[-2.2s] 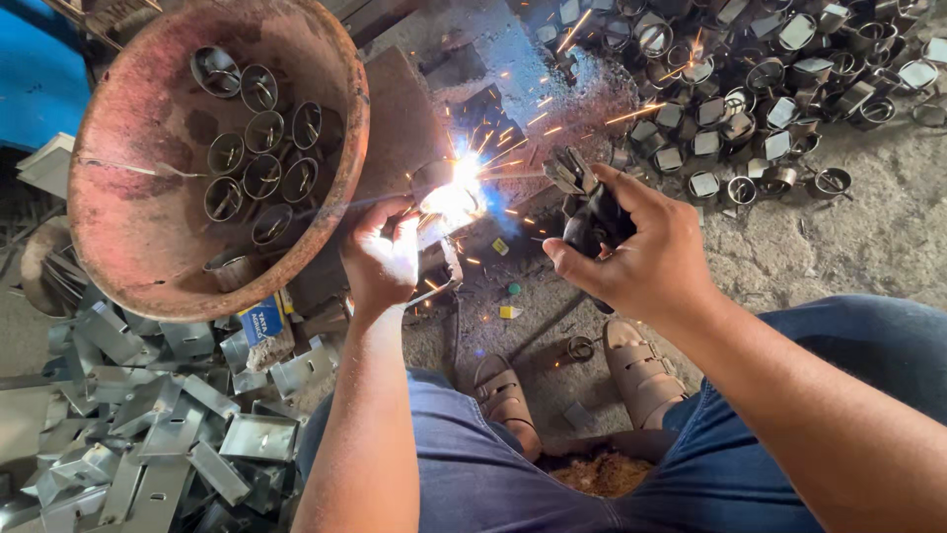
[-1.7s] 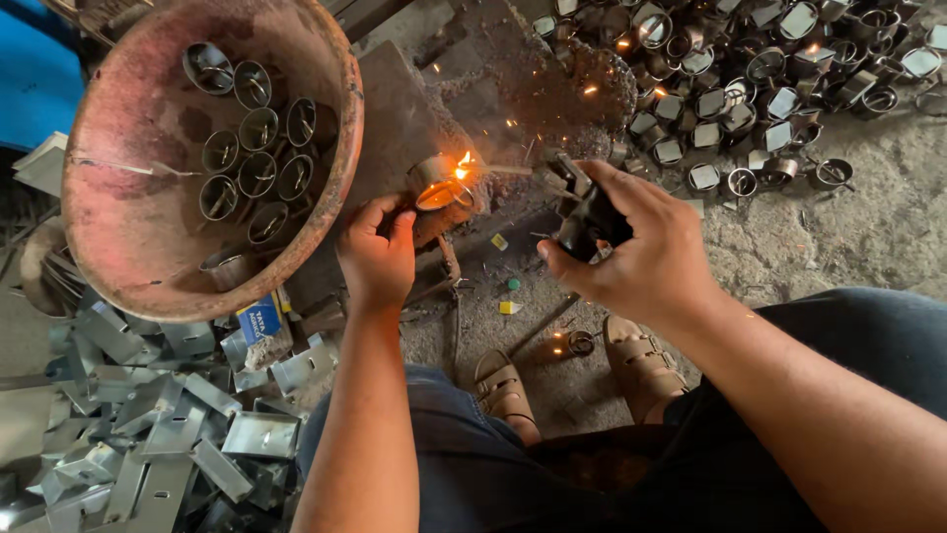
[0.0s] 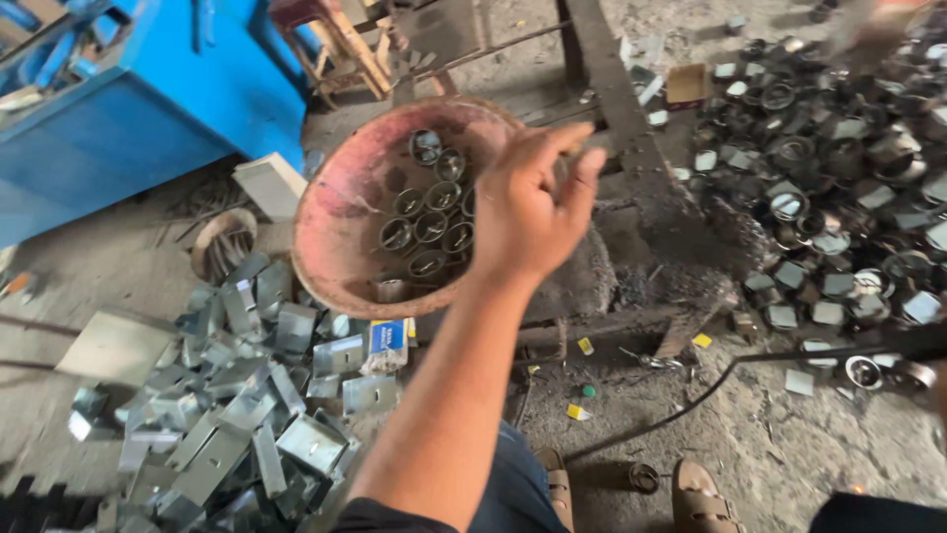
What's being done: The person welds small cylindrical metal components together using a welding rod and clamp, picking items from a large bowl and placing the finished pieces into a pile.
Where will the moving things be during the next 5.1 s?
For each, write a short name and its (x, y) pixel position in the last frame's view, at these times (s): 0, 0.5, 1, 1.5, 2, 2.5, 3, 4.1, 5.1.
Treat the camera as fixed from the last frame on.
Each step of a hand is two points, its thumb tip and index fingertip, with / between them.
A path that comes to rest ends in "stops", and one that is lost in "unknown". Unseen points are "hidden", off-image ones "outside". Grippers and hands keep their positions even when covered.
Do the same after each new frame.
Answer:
black electrode holder with welding rod: hidden hidden (903, 335) (822, 285) (791, 302) (775, 314) (760, 311) (786, 305) (775, 308)
small cylindrical metal ring: (888, 21) (891, 104) (891, 104) (891, 104) hidden hidden hidden hidden hidden
small cylindrical metal ring: (395, 234) (413, 230) (391, 227) (607, 249) (612, 249) (612, 247) (622, 246) (612, 248) (613, 247)
left hand: (591, 161)/(583, 136) (405, 231)/(386, 243) (377, 221)/(371, 218) (586, 268)/(572, 256) (571, 263)/(576, 255) stops

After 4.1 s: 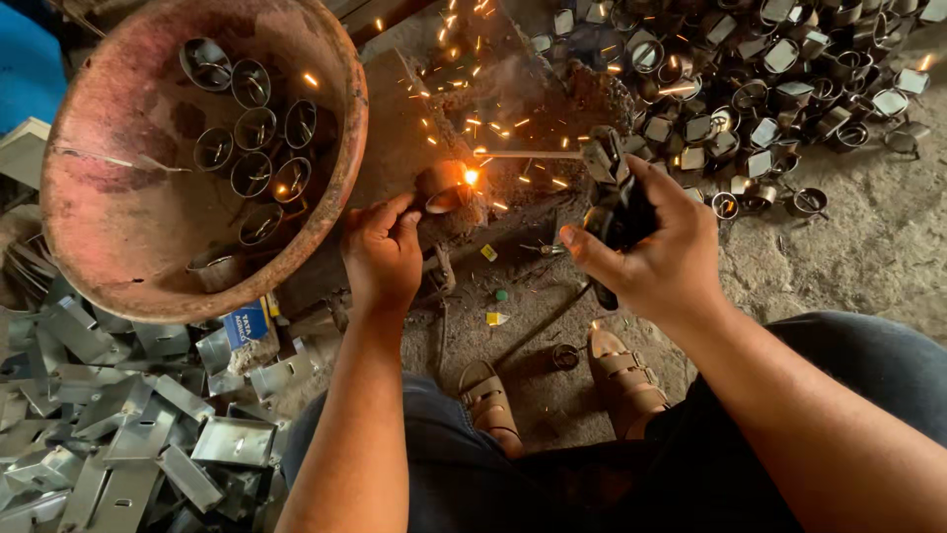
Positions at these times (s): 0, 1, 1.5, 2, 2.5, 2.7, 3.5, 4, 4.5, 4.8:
black electrode holder with welding rod: (618, 207) (608, 214) (597, 223) (686, 175) (764, 169) (753, 165) (754, 177) (716, 188) (618, 196) (582, 229)
small cylindrical metal ring: (444, 187) (446, 185) (444, 185) (445, 186) (420, 324) (453, 69) hidden hidden hidden hidden
small cylindrical metal ring: (250, 175) (250, 175) (250, 175) (250, 175) (250, 175) (250, 175) (252, 206) (430, 222) (429, 194) (430, 195)
left hand: (413, 213)/(410, 195) (415, 214)/(412, 198) (418, 215)/(415, 200) (416, 216)/(408, 208) (401, 295)/(410, 287) (378, 122)/(374, 89) (237, 237)/(238, 228) (406, 277)/(415, 273) (401, 223)/(394, 225) (395, 223)/(388, 209)
right hand: (568, 235)/(604, 184) (565, 239)/(597, 166) (558, 251)/(595, 176) (660, 154)/(675, 136) (811, 106)/(773, 145) (802, 123)/(772, 136) (806, 115)/(766, 147) (746, 124)/(740, 128) (577, 227)/(628, 153) (538, 258)/(583, 177)

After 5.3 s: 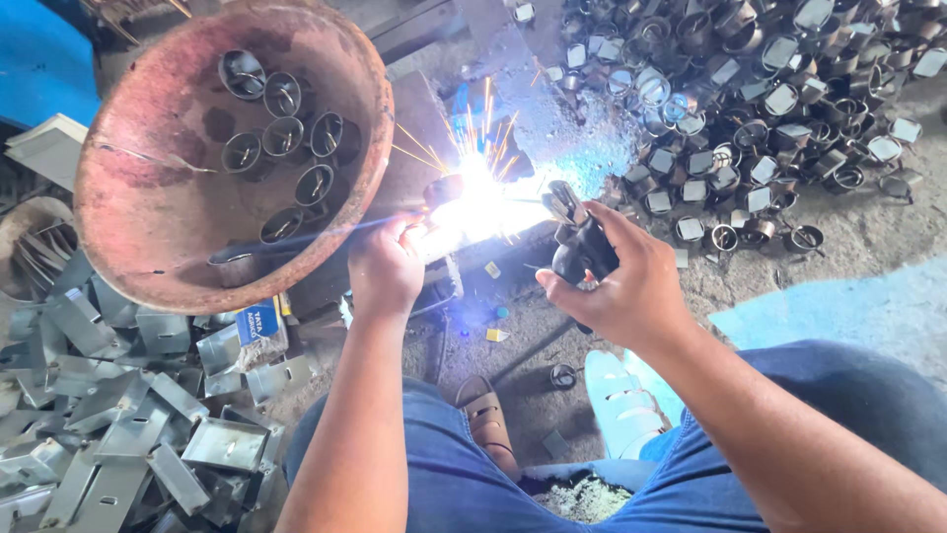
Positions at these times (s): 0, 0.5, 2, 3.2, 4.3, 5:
black electrode holder with welding rod: (584, 244) (584, 244) (586, 242) (744, 196) (728, 204) (687, 218)
small cylindrical metal ring: (447, 195) (448, 201) (449, 204) (433, 337) hidden hidden
small cylindrical metal ring: (241, 152) (241, 152) (241, 152) (241, 152) (265, 193) (214, 175)
left hand: (410, 227)/(418, 214) (421, 225)/(422, 219) (424, 226)/(419, 222) (445, 282)/(449, 280) (234, 189)/(237, 188) (189, 208)/(160, 186)
right hand: (546, 281)/(583, 209) (547, 274)/(590, 202) (549, 270)/(586, 207) (784, 142)/(759, 165) (761, 156)/(742, 167) (716, 159)/(703, 168)

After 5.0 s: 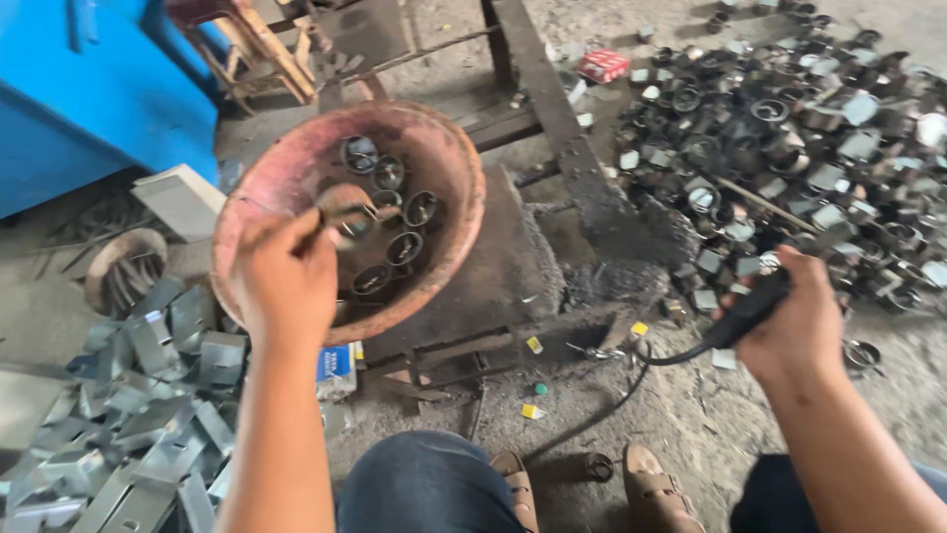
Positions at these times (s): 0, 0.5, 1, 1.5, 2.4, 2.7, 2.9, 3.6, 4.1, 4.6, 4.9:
black electrode holder with welding rod: (758, 301) (695, 290) (672, 306) (664, 308) (674, 304) (667, 306) (662, 307) (763, 273) (804, 275) (807, 293) (807, 291)
small cylindrical metal ring: (348, 212) (532, 259) (528, 264) (525, 260) (530, 259) (529, 258) (527, 257) (521, 261) (534, 325) outside (748, 67)
left hand: (331, 236)/(315, 215) (524, 281)/(512, 266) (502, 280)/(504, 265) (501, 281)/(514, 262) (503, 278)/(500, 260) (505, 279)/(501, 260) (505, 281)/(505, 265) (507, 281)/(496, 273) (528, 310)/(520, 308) (497, 119)/(478, 90) (355, 164)/(334, 157)
right hand: (788, 251)/(774, 258) (659, 318)/(708, 255) (635, 339)/(679, 258) (628, 342)/(670, 264) (634, 336)/(680, 258) (635, 340)/(672, 261) (630, 343)/(670, 262) (788, 231)/(770, 234) (839, 225)/(817, 236) (824, 266)/(809, 260) (822, 256)/(803, 266)

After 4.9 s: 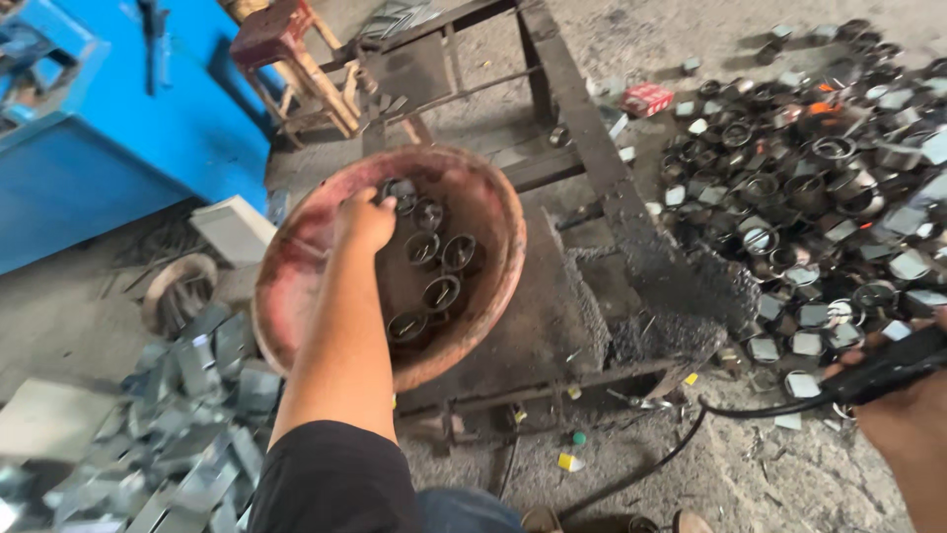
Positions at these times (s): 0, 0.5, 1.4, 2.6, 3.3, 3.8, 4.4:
black electrode holder with welding rod: (895, 367) (842, 346) (730, 353) (697, 376) (693, 378) (707, 373) (694, 376)
small cylindrical metal ring: (400, 195) (395, 184) (566, 309) stops
left hand: (393, 200)/(373, 191) (390, 199)/(377, 200) (547, 334)/(532, 325) (533, 329)/(542, 317) (534, 329)/(542, 319) (534, 328)/(538, 315) (534, 329)/(535, 313)
right hand: (916, 329)/(890, 337) (864, 307)/(841, 307) (685, 404)/(747, 333) (663, 425)/(716, 330) (659, 426)/(714, 335) (663, 416)/(730, 329) (659, 429)/(715, 332)

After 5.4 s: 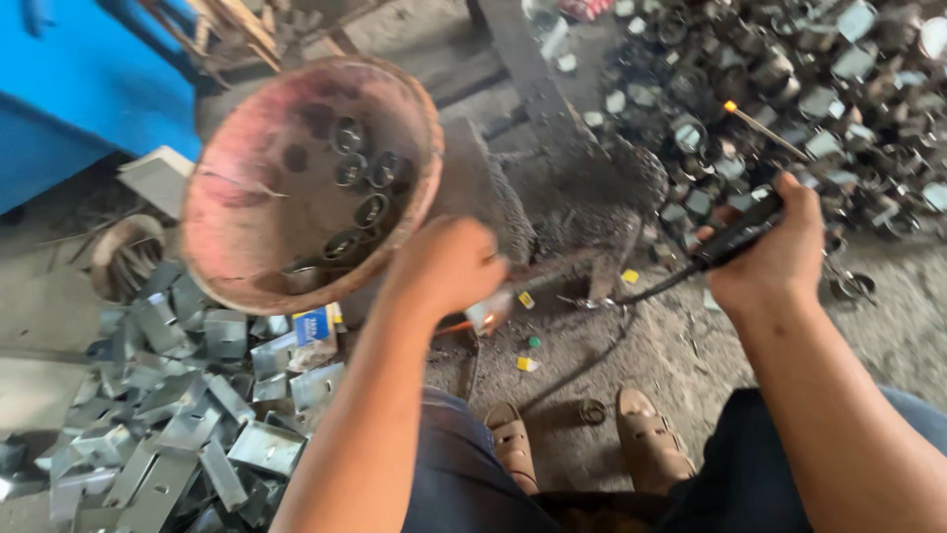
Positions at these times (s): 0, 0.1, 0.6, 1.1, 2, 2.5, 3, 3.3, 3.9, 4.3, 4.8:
black electrode holder with welding rod: (744, 227) (745, 228) (678, 210) (615, 238) (636, 230) (625, 238) (617, 243) (614, 245) (627, 237) (614, 241) (615, 242)
small cylindrical metal ring: (488, 309) (544, 222) hidden hidden hidden hidden hidden hidden hidden hidden hidden
small cylindrical metal ring: (349, 170) (349, 170) (349, 170) (344, 187) (490, 215) (488, 208) stops
left hand: (499, 264)/(481, 266) (544, 183)/(530, 184) (336, 169)/(318, 157) (332, 191)/(333, 177) (483, 233)/(462, 224) (456, 236)/(454, 224) (459, 235)/(456, 222) (459, 235)/(454, 220) (459, 233)/(450, 222) (457, 235)/(456, 219) (460, 237)/(456, 228)
right hand: (791, 176)/(768, 187) (788, 184)/(765, 193) (644, 242)/(678, 195) (590, 298)/(638, 224) (606, 281)/(645, 195) (601, 298)/(629, 210) (598, 304)/(622, 221) (597, 306)/(624, 223) (599, 295)/(634, 209) (596, 302)/(625, 220) (597, 302)/(624, 218)

